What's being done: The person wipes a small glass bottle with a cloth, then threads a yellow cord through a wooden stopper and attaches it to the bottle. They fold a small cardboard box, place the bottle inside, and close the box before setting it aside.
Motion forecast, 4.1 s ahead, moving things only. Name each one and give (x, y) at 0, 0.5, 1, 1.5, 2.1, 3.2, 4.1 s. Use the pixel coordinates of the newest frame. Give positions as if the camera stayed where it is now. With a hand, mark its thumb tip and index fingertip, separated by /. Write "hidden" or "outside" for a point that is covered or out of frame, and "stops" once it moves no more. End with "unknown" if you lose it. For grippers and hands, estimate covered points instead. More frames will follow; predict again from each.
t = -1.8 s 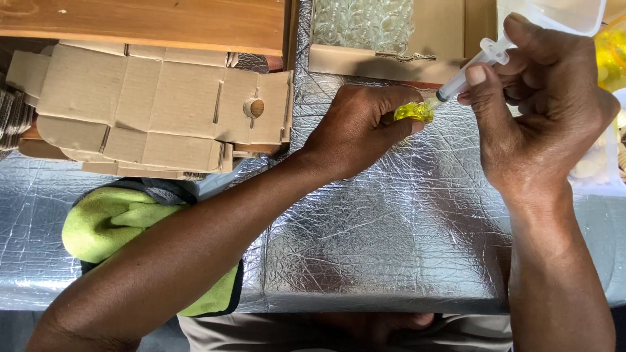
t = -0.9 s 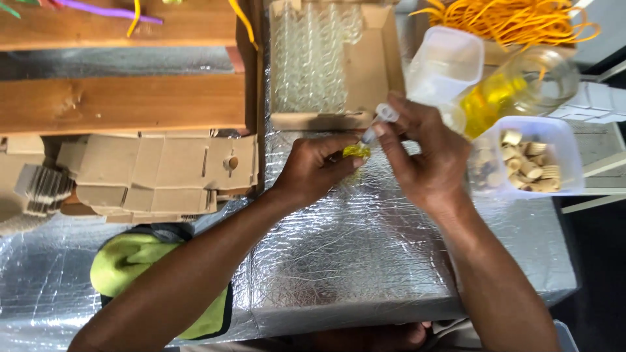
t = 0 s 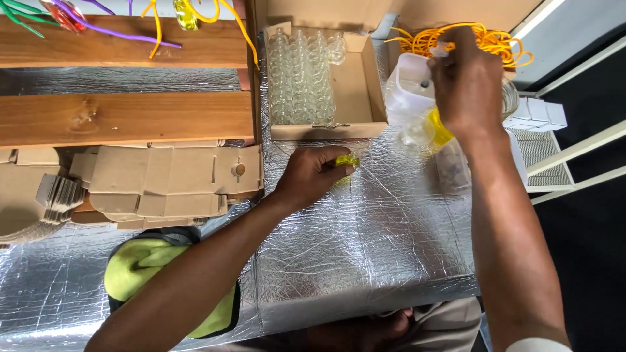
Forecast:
small clear plastic plug: hidden hidden hidden hidden (365, 150) (345, 142) (347, 148)
left hand: (352, 168)/(351, 152) (351, 168)/(350, 152) (348, 168)/(353, 157) (348, 168)/(354, 157) (346, 166)/(352, 155) (343, 157)/(349, 150) (350, 164)/(352, 153)
right hand: (432, 63)/(440, 42) (421, 76)/(415, 59) (421, 125)/(419, 123) (410, 118)/(404, 115) (369, 145)/(369, 138) (350, 175)/(351, 138) (347, 174)/(352, 146)

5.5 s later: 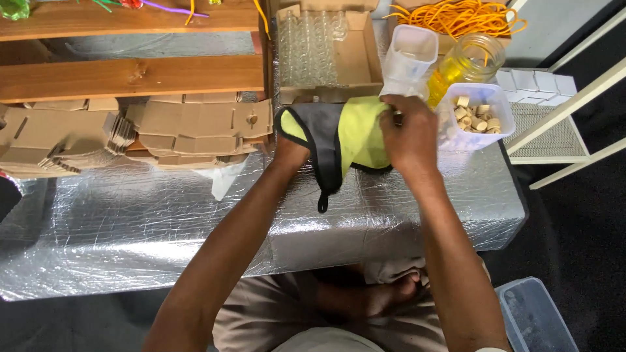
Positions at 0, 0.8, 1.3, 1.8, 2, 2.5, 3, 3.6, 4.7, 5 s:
small glass bottle of yellow liquid: hidden hidden hidden (330, 121) (328, 118) (323, 113) (317, 107) (341, 99) (329, 114) (329, 114)
green and grey cloth: (342, 137) (342, 125) (341, 137) (368, 111) (334, 139) (361, 116) (381, 104) (314, 170) (266, 207) (229, 180)
small clear plastic plug: hidden hidden hidden (334, 113) (332, 111) (328, 104) (323, 98) hidden hidden hidden
left hand: (328, 131)/(324, 107) (331, 139)/(320, 88) (343, 143)/(336, 101) (356, 125)/(339, 86) (345, 133)/(329, 90) (359, 145)/(349, 84) (339, 111)/(335, 89) (347, 104)/(344, 87) (341, 96)/(334, 94) (390, 88)/(417, 59)
right hand: (388, 112)/(384, 97) (333, 125)/(336, 110) (344, 129)/(334, 108) (364, 99)/(355, 106) (333, 117)/(331, 110) (356, 110)/(356, 93) (389, 98)/(393, 96) (328, 171)/(311, 159) (275, 200)/(271, 178) (369, 122)/(367, 110)

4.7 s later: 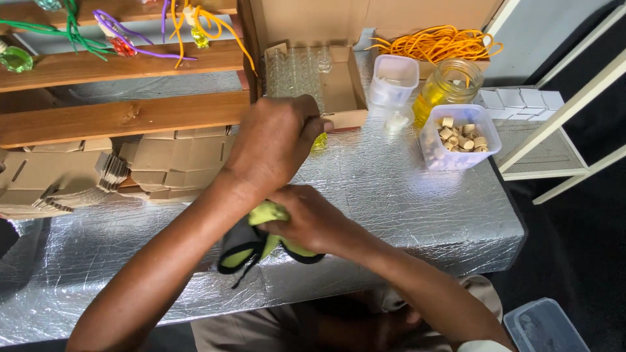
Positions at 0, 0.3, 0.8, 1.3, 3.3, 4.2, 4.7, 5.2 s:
green and grey cloth: (256, 235) (217, 208) stops
wooden stopper: hidden hidden hidden (416, 139) (390, 148) (388, 151) stops
yellow cord: hidden hidden hidden hidden outside (404, 206) (403, 213) (406, 220)
left hand: (321, 123)/(315, 121) (365, 112)/(389, 84) (422, 142)/(428, 141) (401, 149)/(395, 120) (389, 145)/(393, 144) (388, 149)/(392, 145) (389, 154)/(392, 145) (387, 155)/(395, 141)
right hand: (262, 227)/(258, 205) (354, 145)/(352, 134) (449, 119)/(459, 118) (413, 133)/(412, 140) outside (402, 139)/(393, 133) (400, 151)/(396, 146) (403, 152)/(400, 154)

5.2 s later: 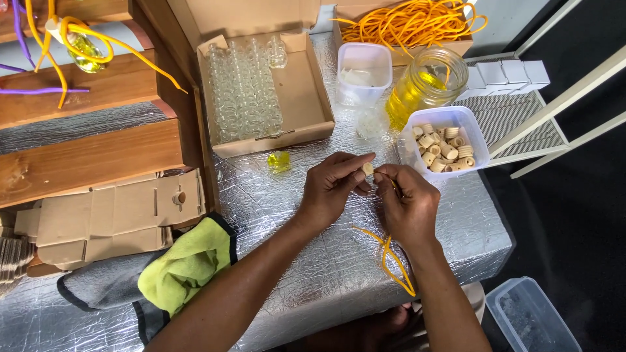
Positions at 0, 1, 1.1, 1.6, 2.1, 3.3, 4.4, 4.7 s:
right hand: (381, 172)/(377, 174) (371, 173)/(372, 173) (371, 175)/(372, 172) (375, 176)/(375, 174) (375, 173)/(373, 173) (374, 175)/(374, 170) (374, 172)/(372, 168) (375, 175)/(375, 161)

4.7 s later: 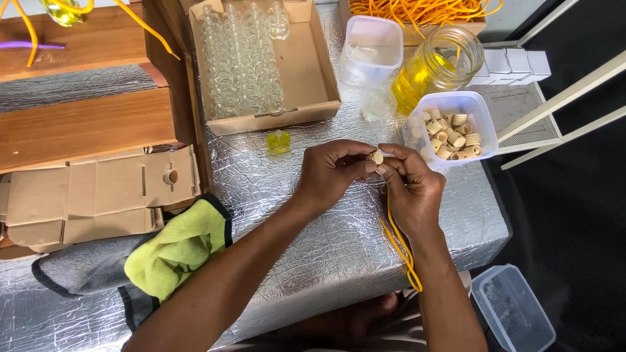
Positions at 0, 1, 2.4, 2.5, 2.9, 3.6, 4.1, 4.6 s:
yellow cord: (399, 246) (398, 248) (399, 175) (393, 171) (390, 213) (388, 180) (405, 191) (392, 192)
left hand: (375, 165)/(374, 150) (363, 155)/(367, 155) (375, 168)/(377, 166) (378, 171)/(379, 169) (372, 163)/(374, 161) (339, 140)/(341, 143) (345, 146)/(347, 151) (392, 187)/(391, 185)
right hand: (382, 162)/(383, 147) (371, 165)/(375, 159) (415, 190)/(413, 195) (401, 176)/(402, 183) (386, 173)/(386, 173) (413, 208)/(405, 204) (448, 230)/(440, 216) (395, 197)/(401, 186)

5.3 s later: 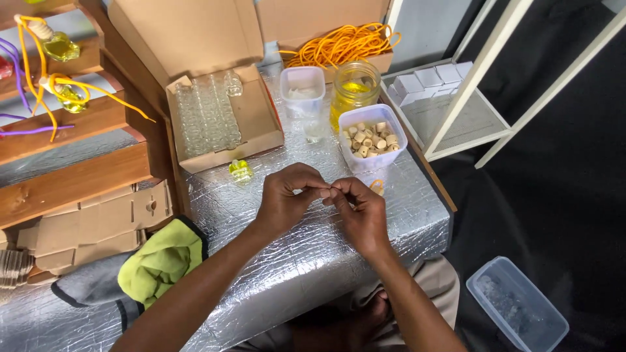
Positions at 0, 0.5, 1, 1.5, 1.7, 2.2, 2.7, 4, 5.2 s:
yellow cord: (375, 184) (373, 197) (372, 194) (372, 193) (372, 194) (374, 195) (373, 194) (355, 183) (357, 183)
left hand: (330, 189)/(330, 184) (355, 140)/(360, 142) (367, 132)/(369, 137) (367, 136)/(371, 141) (362, 136)/(368, 141) (366, 132)/(361, 142) (365, 135)/(365, 139) (296, 182)/(297, 176) (296, 184)/(298, 176)
right hand: (331, 190)/(329, 191) (330, 205)/(326, 210) (330, 206)/(327, 209) (331, 205)/(327, 208) (330, 205)/(327, 207) (331, 207)/(331, 207) (333, 206)/(332, 208) (309, 184)/(309, 190) (308, 186)/(310, 190)

